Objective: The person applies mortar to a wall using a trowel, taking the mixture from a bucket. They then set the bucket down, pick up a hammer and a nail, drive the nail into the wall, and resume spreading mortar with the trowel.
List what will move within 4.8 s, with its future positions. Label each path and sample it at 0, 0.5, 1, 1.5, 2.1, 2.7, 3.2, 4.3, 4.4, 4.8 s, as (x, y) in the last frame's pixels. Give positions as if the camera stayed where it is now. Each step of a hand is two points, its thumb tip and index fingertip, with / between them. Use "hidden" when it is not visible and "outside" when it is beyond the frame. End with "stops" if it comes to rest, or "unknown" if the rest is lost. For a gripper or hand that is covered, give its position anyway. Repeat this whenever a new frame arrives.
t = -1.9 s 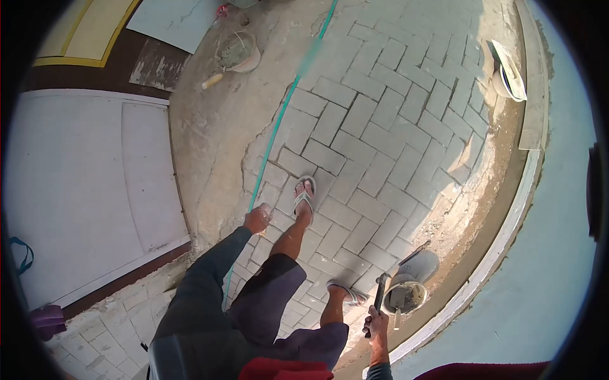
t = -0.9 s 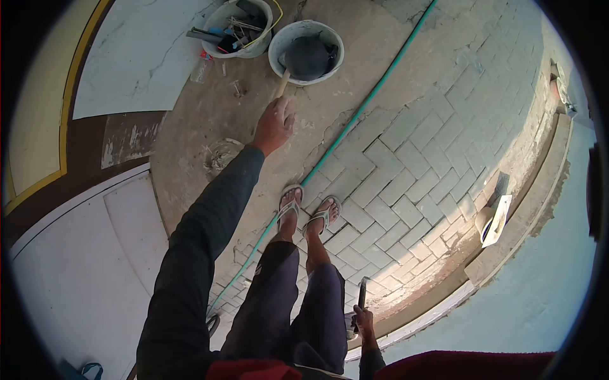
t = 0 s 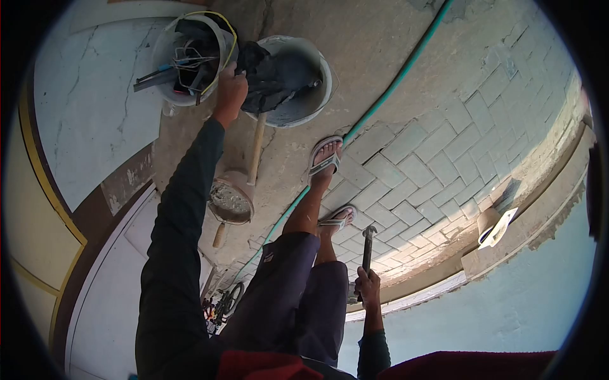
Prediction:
claw hammer: (366, 255) (368, 255) (359, 256) (358, 249) (362, 247) (376, 215) (429, 147) (417, 225) (415, 234) (406, 251)
black plastic bag: (266, 78) (273, 67) (280, 69) (278, 66) (293, 72) (293, 72) (293, 72) (294, 79) (302, 88) (278, 65)
bunch of nails: hidden hidden hidden hidden (297, 95) (315, 112) (376, 174) (369, 242) (368, 251) (368, 261)
left hand: (245, 69)/(242, 60) (299, 93)/(312, 82) (305, 89)/(303, 90) (302, 88)/(299, 85) (303, 94)/(300, 87) (320, 115)/(322, 114) (374, 182)/(377, 181) (297, 60)/(295, 56) (309, 68)/(307, 61) (300, 86)/(302, 76)
right hand: (360, 264)/(360, 274) (359, 266)/(360, 274) (351, 265)/(352, 275) (350, 257)/(351, 268) (353, 256)/(355, 266) (354, 235)/(357, 241) (384, 176)/(396, 177) (380, 236)/(391, 234) (378, 245)/(388, 243) (376, 255)/(384, 254)

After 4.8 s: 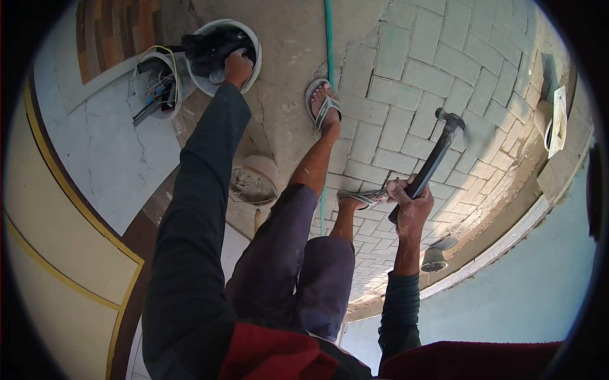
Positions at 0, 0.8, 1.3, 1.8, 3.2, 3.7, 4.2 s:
claw hammer: (431, 161) (467, 252) (429, 319) (407, 315) (392, 297) (394, 286) (386, 282)
bunch of nails: (383, 191) (426, 263) (420, 315) (406, 313) hidden hidden hidden
single long nail: hidden hidden hidden hidden (388, 298) (389, 280) (390, 276)
left hand: (246, 54)/(247, 46) (447, 255)/(433, 250) (424, 317)/(421, 312) (405, 313)/(404, 311) (391, 297)/(389, 295) (391, 279)/(391, 278) (391, 274)/(392, 274)
right hand: (388, 179)/(404, 176) (432, 259)/(436, 260) (419, 318)/(418, 318) (405, 316)/(402, 316) (387, 299)/(385, 299) (390, 288)/(387, 288) (384, 284)/(381, 281)

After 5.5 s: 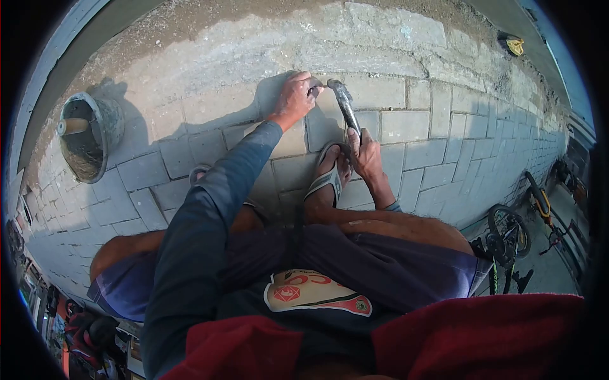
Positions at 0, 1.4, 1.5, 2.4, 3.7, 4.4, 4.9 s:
claw hammer: (348, 114) (350, 113) (356, 109) (381, 102) (358, 106) (352, 109) (363, 103)
single long nail: (323, 86) (320, 87) (327, 86) (331, 78) (330, 87) (330, 84) (335, 85)
left hand: (320, 87)/(319, 85) (315, 88)/(314, 86) (317, 86)/(317, 84) (317, 86)/(316, 81) (315, 84)/(315, 81) (320, 78)/(318, 75) (317, 76)/(314, 74)
right hand: (349, 128)/(356, 137) (352, 124)/(360, 135) (356, 125)/(363, 135) (378, 117)/(376, 129) (359, 123)/(364, 135) (351, 121)/(358, 134) (360, 119)/(364, 134)

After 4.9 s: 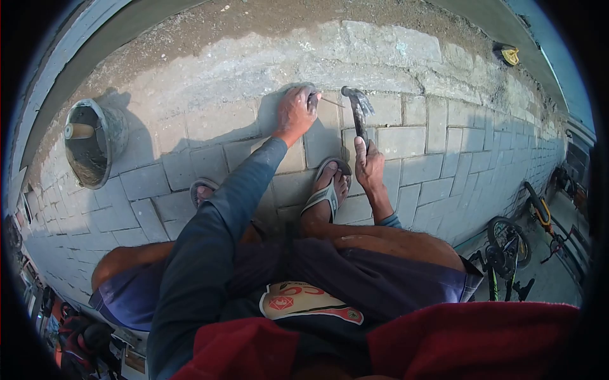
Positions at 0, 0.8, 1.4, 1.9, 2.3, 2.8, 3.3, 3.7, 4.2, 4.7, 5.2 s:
claw hammer: (359, 121) (347, 121) (350, 120) (352, 122) (345, 124) (355, 119) (355, 120) (349, 125) (363, 126) (358, 123) (359, 100)
single long nail: (332, 103) (329, 100) (331, 103) (331, 103) (320, 97) (333, 104) (332, 102) (328, 104) (335, 104) (334, 97) (346, 99)
left hand: (315, 94)/(312, 92) (319, 96)/(317, 93) (318, 98)/(316, 94) (317, 94)/(316, 92) (316, 97)/(316, 91) (319, 95)/(318, 93) (318, 100)/(317, 96) (318, 102)/(318, 98) (320, 101)/(319, 96) (323, 93)/(321, 90) (333, 95)/(331, 88)
right hand: (356, 136)/(360, 150) (348, 135)/(355, 149) (349, 136)/(356, 152) (351, 137)/(356, 152) (347, 136)/(353, 150) (355, 136)/(360, 152) (357, 136)/(363, 149) (353, 139)/(360, 153) (363, 142)/(364, 156) (354, 140)/(358, 154) (359, 119)/(363, 139)

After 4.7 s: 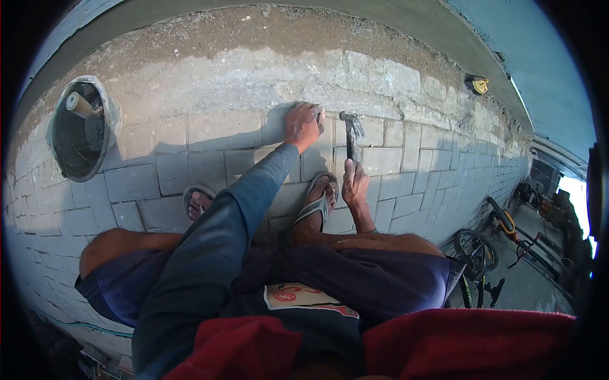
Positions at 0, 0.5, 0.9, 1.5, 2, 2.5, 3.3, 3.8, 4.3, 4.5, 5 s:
claw hammer: (351, 142) (359, 122) (375, 40) (272, 42) (257, 8) outside outside outside outside outside (241, 38)
single long nail: (331, 118) (347, 122) (330, 34) (243, 58) outside outside hidden hidden outside outside outside
left hand: (322, 113)/(320, 110) (329, 115)/(328, 110) (305, 40)/(307, 42) (224, 66)/(223, 67) outside outside outside outside outside outside outside
right hand: (348, 156)/(348, 169) (359, 138)/(357, 156) (375, 55)/(371, 86) (279, 50)/(293, 76) (267, 10)/(283, 33) outside/(279, 2) outside outside outside outside (245, 38)/(269, 34)

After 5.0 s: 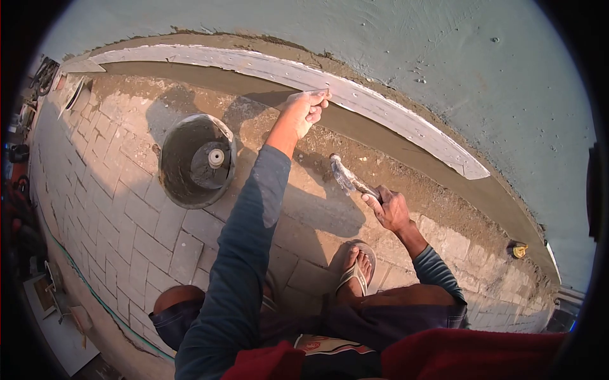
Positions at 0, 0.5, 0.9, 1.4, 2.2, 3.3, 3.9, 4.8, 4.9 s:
claw hammer: (357, 185) (359, 201) (361, 218) (360, 210) (368, 213) stops
single long nail: (328, 90) (212, 55) stops
wooden-handled mortar trowel: (213, 161) (213, 161) (213, 161) (213, 161) (203, 165) (285, 106) (378, 65) (246, 29) (236, 26)
bucket of wet mortar: (197, 161) (197, 161) (197, 161) (197, 161) (197, 161) (205, 179) (206, 189) (203, 190) (202, 191)
left hand: (324, 93)/(329, 94) (353, 99)/(342, 104) (370, 120)/(363, 125) (332, 173)/(332, 173) (203, 242)/(207, 241) (164, 199)/(169, 207) (153, 207)/(167, 201) (155, 196)/(161, 202) (153, 197)/(159, 202)
right hand: (363, 196)/(377, 194) (368, 213)/(381, 215) (371, 229)/(379, 237) (364, 222)/(375, 216) (225, 169)/(224, 161) (309, 151)/(329, 145) (399, 105)/(411, 96) (264, 49)/(280, 45) (253, 48)/(269, 44)

